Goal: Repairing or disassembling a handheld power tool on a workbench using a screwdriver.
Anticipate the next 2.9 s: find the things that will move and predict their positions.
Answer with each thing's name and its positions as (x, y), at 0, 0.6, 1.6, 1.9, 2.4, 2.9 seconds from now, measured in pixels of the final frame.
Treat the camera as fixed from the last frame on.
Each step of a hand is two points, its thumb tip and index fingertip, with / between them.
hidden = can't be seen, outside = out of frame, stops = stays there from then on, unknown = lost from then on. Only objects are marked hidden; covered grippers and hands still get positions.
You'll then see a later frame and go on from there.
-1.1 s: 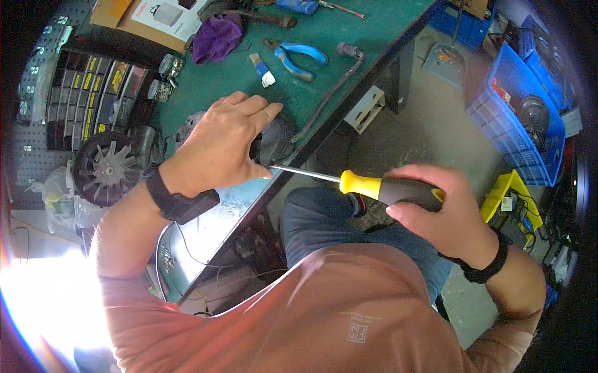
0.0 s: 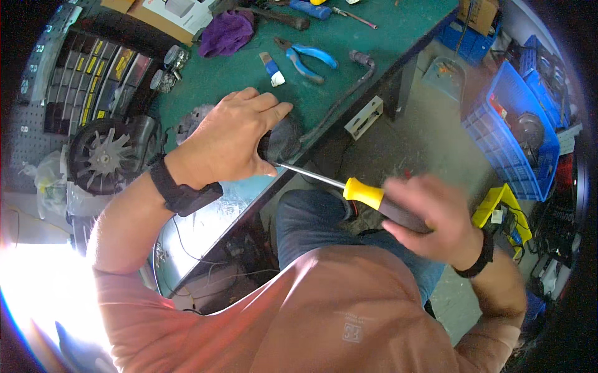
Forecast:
yellow and black screwdriver: (364, 194) (364, 193) (369, 181) (364, 194) (364, 192) (368, 184)
right hand: (396, 221)/(390, 184) (395, 215)/(391, 181) (407, 188)/(394, 189) (394, 215)/(393, 180) (394, 211)/(406, 174) (404, 198)/(408, 173)

